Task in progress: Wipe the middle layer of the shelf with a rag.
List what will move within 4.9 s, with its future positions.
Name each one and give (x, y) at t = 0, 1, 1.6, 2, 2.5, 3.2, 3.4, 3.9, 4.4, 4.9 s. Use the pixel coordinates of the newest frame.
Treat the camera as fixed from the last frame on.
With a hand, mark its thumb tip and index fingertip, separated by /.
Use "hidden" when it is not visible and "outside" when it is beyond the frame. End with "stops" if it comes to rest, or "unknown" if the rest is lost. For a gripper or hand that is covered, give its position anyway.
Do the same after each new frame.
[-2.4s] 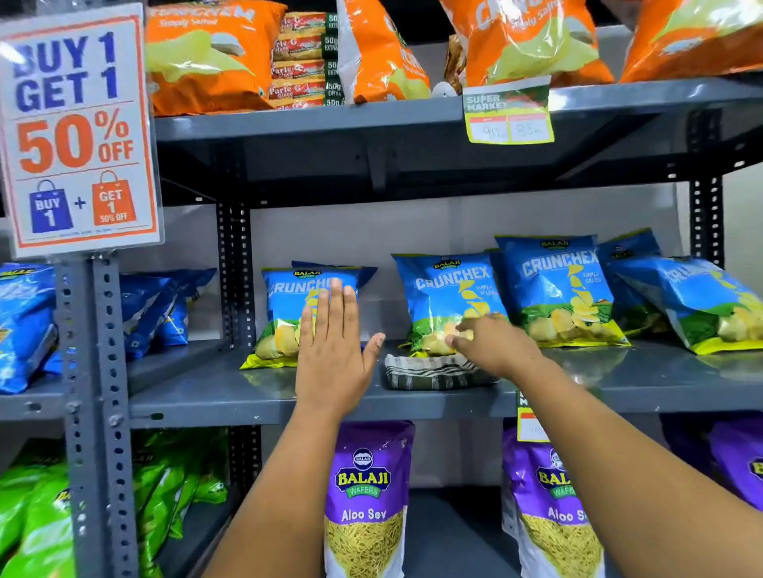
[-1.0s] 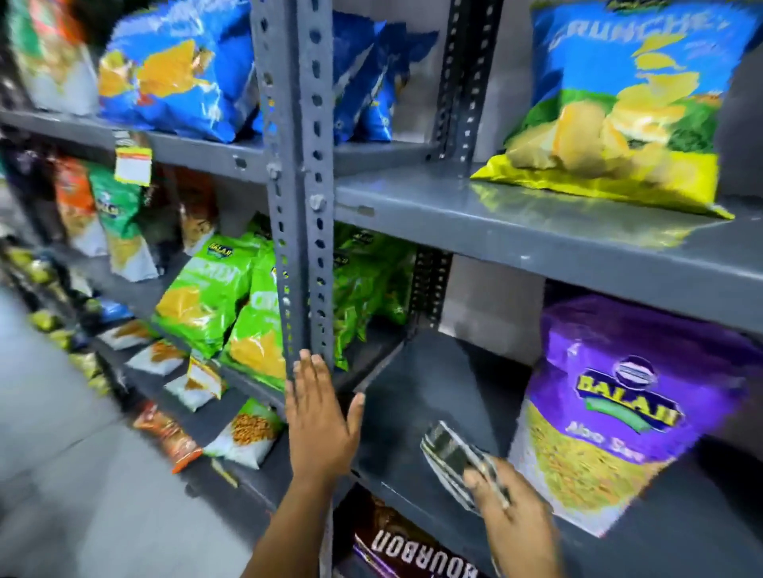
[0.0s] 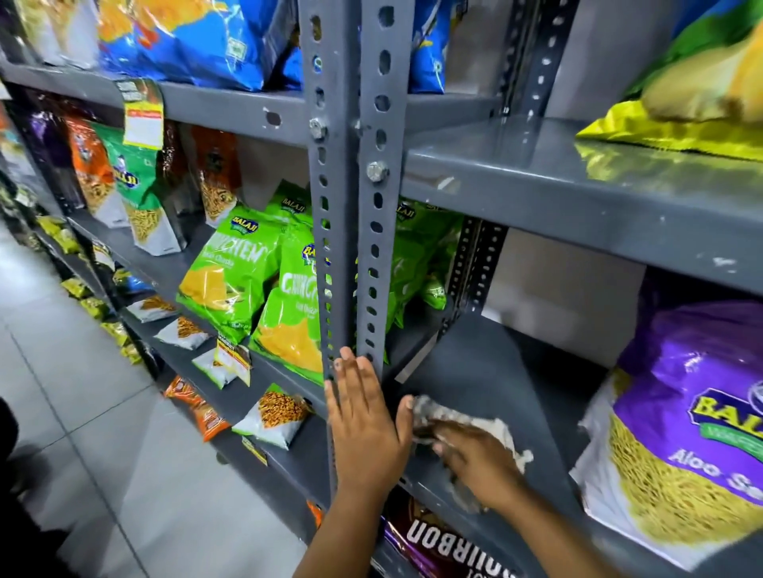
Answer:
striped grey and white rag: (467, 439) (487, 506) (584, 556) outside outside outside outside outside outside outside
left hand: (404, 391)/(355, 350) (407, 397)/(362, 350) (488, 491)/(464, 431) (604, 536)/(572, 477) (604, 557)/(559, 519) (626, 552)/(574, 479) (612, 542)/(574, 479) (604, 538)/(572, 480) (603, 539)/(574, 480) (614, 546)/(570, 483)
right hand: (435, 440)/(422, 424) (461, 518)/(444, 502) (543, 557)/(528, 526) outside outside outside outside outside outside outside

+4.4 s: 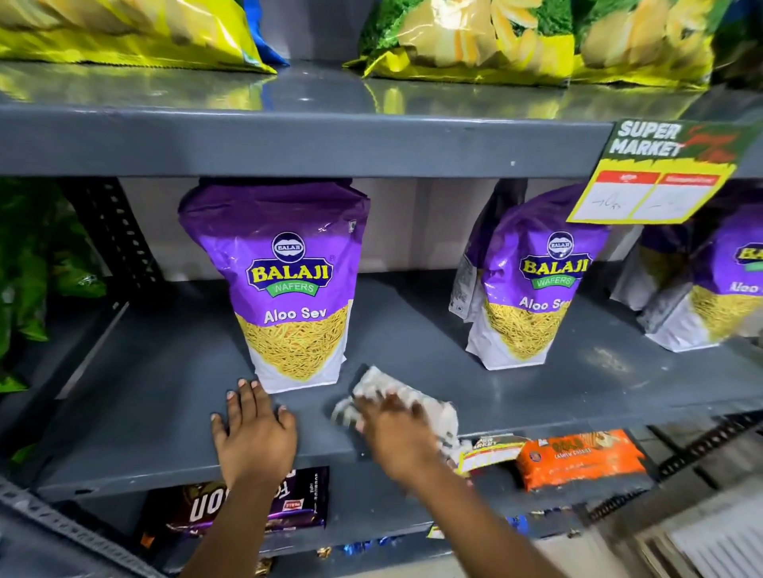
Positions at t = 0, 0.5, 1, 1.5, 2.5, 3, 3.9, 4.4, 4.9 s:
striped grey and white rag: (399, 411) (428, 391) (407, 319) (419, 394) (582, 288) (558, 297) (629, 369) (675, 365) (626, 383)
left hand: (276, 404)/(249, 378) (276, 404)/(250, 381) (285, 419)/(266, 413) (286, 418)/(253, 401) (497, 362)/(452, 351) (500, 371)/(456, 371) (492, 368)/(456, 351) stops
right hand: (370, 413)/(363, 388) (390, 399)/(396, 368) (375, 318)/(380, 297) (391, 407)/(381, 376) (575, 296)/(560, 279) (543, 307)/(527, 297) (580, 377)/(574, 347) (644, 386)/(624, 350) (608, 388)/(593, 381)

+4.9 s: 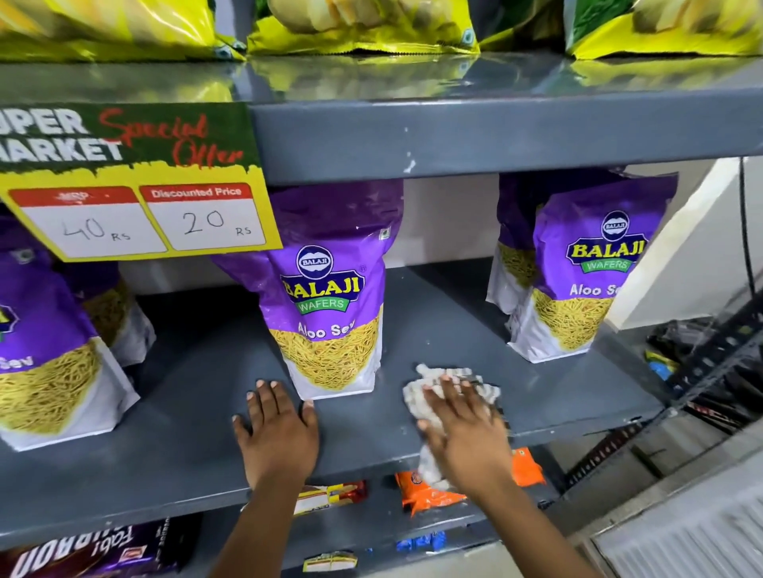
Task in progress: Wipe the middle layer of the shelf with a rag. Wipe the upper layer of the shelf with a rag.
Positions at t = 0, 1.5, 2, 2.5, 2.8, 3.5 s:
striped grey and white rag: (451, 411) (565, 404) (426, 444) (165, 481) (17, 539) hidden
left hand: (304, 400)/(271, 379) (307, 401)/(276, 379) (141, 505)/(126, 503) outside outside outside
right hand: (422, 421)/(424, 407) (556, 423)/(548, 401) (436, 469)/(390, 465) (143, 512)/(128, 452) (34, 543)/outside unknown

